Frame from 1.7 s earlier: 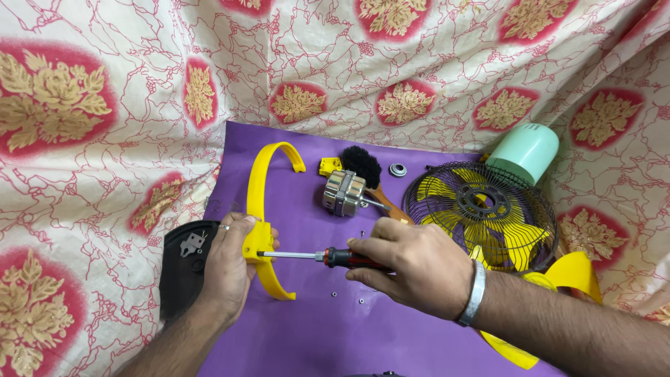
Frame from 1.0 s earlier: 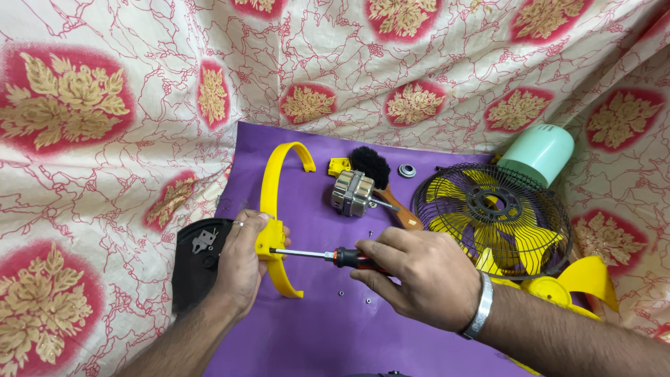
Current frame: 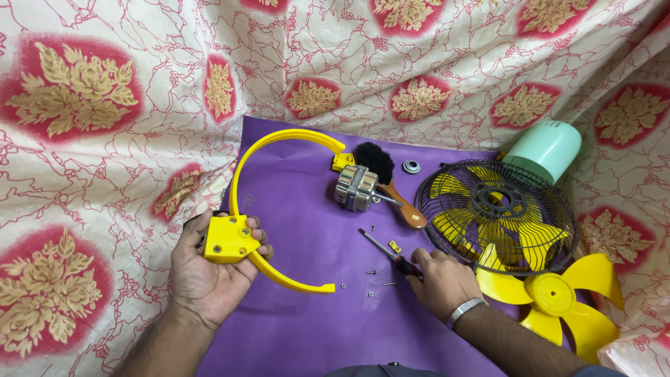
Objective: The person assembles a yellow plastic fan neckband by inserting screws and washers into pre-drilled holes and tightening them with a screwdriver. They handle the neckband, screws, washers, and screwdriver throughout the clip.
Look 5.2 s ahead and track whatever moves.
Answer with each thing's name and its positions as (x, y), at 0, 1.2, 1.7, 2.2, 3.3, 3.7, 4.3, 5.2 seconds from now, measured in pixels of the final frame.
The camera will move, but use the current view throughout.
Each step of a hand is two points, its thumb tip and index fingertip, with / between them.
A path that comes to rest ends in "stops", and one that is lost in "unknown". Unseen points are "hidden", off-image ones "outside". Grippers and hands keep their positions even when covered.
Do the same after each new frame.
yellow curved fan neckband: (230, 238) (348, 243) (350, 249) (339, 243) (332, 270) (332, 271) (329, 273) (324, 274)
black wire fan grille: (496, 214) (496, 214) (496, 214) (496, 214) (496, 214) (505, 210) (511, 195) (500, 210)
left hand: (204, 212)/(232, 214) (357, 265)/(332, 213) (342, 274)/(325, 226) (321, 256)/(326, 224) (334, 272)/(328, 257) (334, 271)/(325, 255) (331, 274)/(319, 254) (326, 263)/(303, 230)
right hand: (408, 279)/(417, 263) (370, 238)/(357, 264) (372, 251)/(356, 261) (377, 246)/(363, 260) (485, 245)/(461, 253) (484, 233)/(476, 235) (532, 211)/(517, 206) (461, 231)/(451, 234)

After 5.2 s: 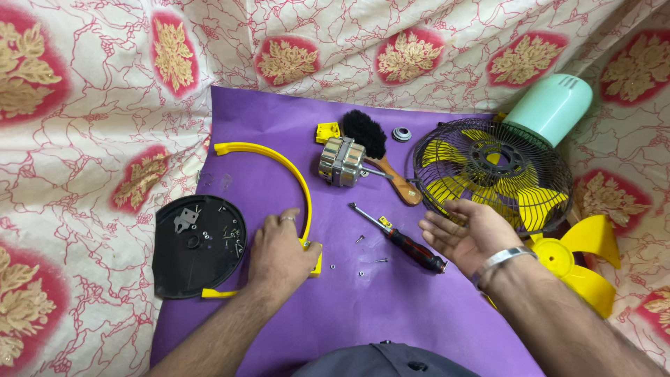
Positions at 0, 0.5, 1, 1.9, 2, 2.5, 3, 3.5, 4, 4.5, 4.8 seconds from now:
yellow curved fan neckband: (312, 259) (311, 252) (311, 252) (311, 252) (312, 255) (324, 254) stops
metal fan motor: (341, 161) (332, 155) (313, 153) (304, 165) stops
small round metal nut: hidden (367, 173) (360, 187) (385, 256) (383, 257) hidden hidden hidden (371, 257) stops
dark metal screw: hidden hidden hidden hidden hidden hidden hidden hidden (273, 247) (297, 252) (297, 252)
left hand: (314, 246)/(289, 213) (343, 178)/(315, 139) (322, 180)/(294, 142) (294, 272)/(273, 243) (288, 281)/(280, 265) (246, 269)/(244, 259) (240, 258)/(236, 249) (216, 254)/(211, 253) (258, 239)/(257, 232) (193, 272)/(152, 251) (174, 278)/(132, 254)
right hand: (457, 205)/(446, 208) (376, 185)/(371, 182) (368, 192)/(362, 187) (391, 253)/(391, 246) (394, 255)/(393, 247) (346, 280)/(341, 255) (352, 274)/(347, 253) (345, 263)/(342, 243) (354, 264)/(350, 244) stops

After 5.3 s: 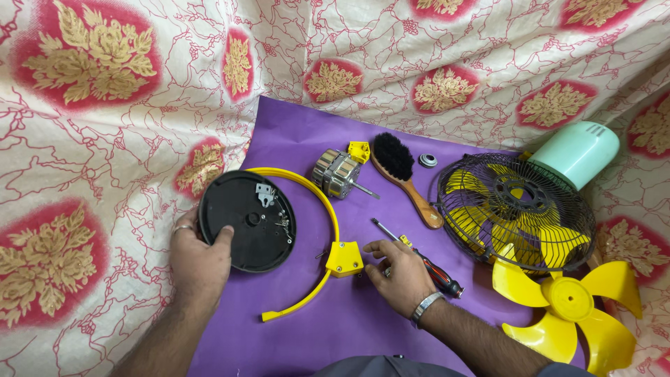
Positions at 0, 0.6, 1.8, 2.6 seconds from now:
yellow curved fan neckband: (344, 258) (345, 256) (405, 217) (426, 214)
black round plastic lid: (248, 221) (251, 203) (293, 207) (335, 230)
small grey metal plate: (266, 194) (282, 227) stops
left hand: (230, 227)/(213, 207) (237, 223)/(228, 222) (274, 241)/(271, 215) (315, 239)/(325, 247)
right hand: (370, 269)/(368, 250) (363, 269)/(364, 245) (413, 241)/(388, 216) (425, 223)/(443, 204)

